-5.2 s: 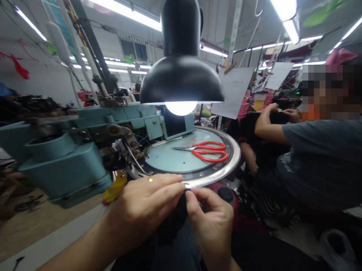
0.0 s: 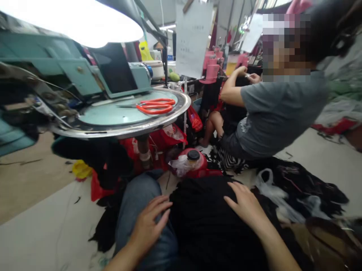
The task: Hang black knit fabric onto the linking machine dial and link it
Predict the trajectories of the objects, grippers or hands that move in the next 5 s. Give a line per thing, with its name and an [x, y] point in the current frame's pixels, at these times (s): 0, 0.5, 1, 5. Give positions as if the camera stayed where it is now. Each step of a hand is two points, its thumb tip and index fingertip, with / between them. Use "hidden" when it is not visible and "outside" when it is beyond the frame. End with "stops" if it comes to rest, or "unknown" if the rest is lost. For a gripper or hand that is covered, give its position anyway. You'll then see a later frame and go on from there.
black knit fabric with teal edging: [106, 226] [106, 226] [106, 226] [70, 193]
large bundle of black knit fabric: [209, 222] [226, 227] [230, 228] [172, 204]
left hand: [167, 209]/[172, 203] [185, 206]/[188, 195] [198, 225]/[202, 214] [52, 152]/[49, 154]
right hand: [225, 192]/[225, 182] [260, 211]/[255, 206] [262, 210]/[253, 203] [47, 214]/[23, 213]

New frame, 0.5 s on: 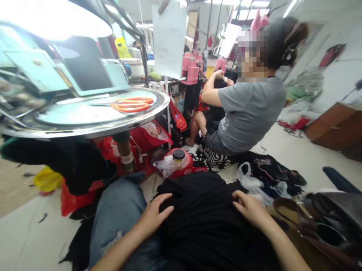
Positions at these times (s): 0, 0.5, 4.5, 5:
black knit fabric with teal edging: [80, 245] [80, 245] [27, 209] [31, 212]
large bundle of black knit fabric: [204, 218] [209, 220] [149, 202] [149, 202]
left hand: [169, 206]/[172, 196] [183, 224]/[187, 213] [0, 162]/outside outside/[13, 181]
right hand: [238, 202]/[234, 198] [240, 201]/[233, 196] outside [1, 148]/[20, 164]

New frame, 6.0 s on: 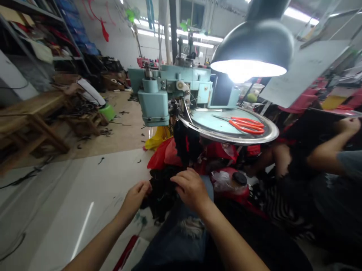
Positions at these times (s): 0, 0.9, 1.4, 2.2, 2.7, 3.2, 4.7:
black knit fabric with teal edging: [162, 192] [182, 221] [195, 225] [247, 262] [250, 265] [251, 253] [245, 260]
left hand: [155, 184]/[155, 187] [182, 229]/[181, 244] [166, 270]/outside [220, 235]/[225, 222] [220, 235]/[220, 232] outside [208, 220]/[199, 226]
right hand: [177, 184]/[169, 181] [191, 201]/[192, 222] [213, 162]/[215, 173] outside [263, 258]/outside [284, 240]/[276, 248] [268, 263]/[257, 254]

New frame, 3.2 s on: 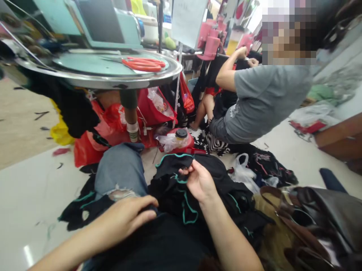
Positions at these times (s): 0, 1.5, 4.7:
black knit fabric with teal edging: [175, 184] [172, 192] [184, 171]
left hand: [157, 213]/[159, 211] [134, 184]/[130, 194] [167, 161]/[158, 166]
right hand: [191, 163]/[190, 171] [185, 183]/[181, 182] [195, 152]/[181, 162]

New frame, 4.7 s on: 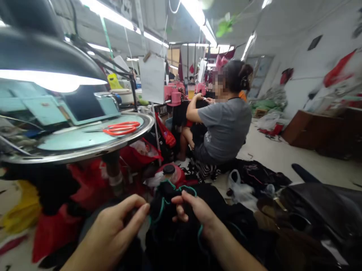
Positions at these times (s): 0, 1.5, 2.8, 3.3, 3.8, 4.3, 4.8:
black knit fabric with teal edging: [173, 215] [174, 234] [170, 235] [163, 244] [170, 237] [162, 238] [165, 249]
left hand: [152, 210]/[145, 218] [160, 242]/[162, 229] [130, 257]/[134, 252] [143, 250]/[146, 253] [143, 252]/[140, 254] [165, 250]/[167, 261] [131, 258]/[124, 268]

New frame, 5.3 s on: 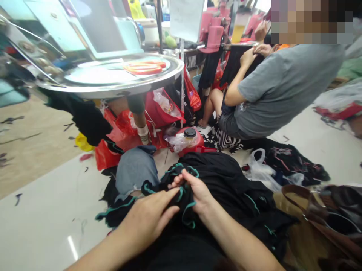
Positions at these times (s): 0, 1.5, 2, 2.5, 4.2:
black knit fabric with teal edging: [175, 196] [179, 189] [180, 194] [187, 195] [187, 178]
left hand: [173, 206]/[175, 197] [152, 195]/[154, 194] unknown
right hand: [183, 170]/[178, 182] [191, 160]/[185, 167] [197, 179]/[187, 180] [196, 187]/[191, 190] [185, 165]/[183, 174]

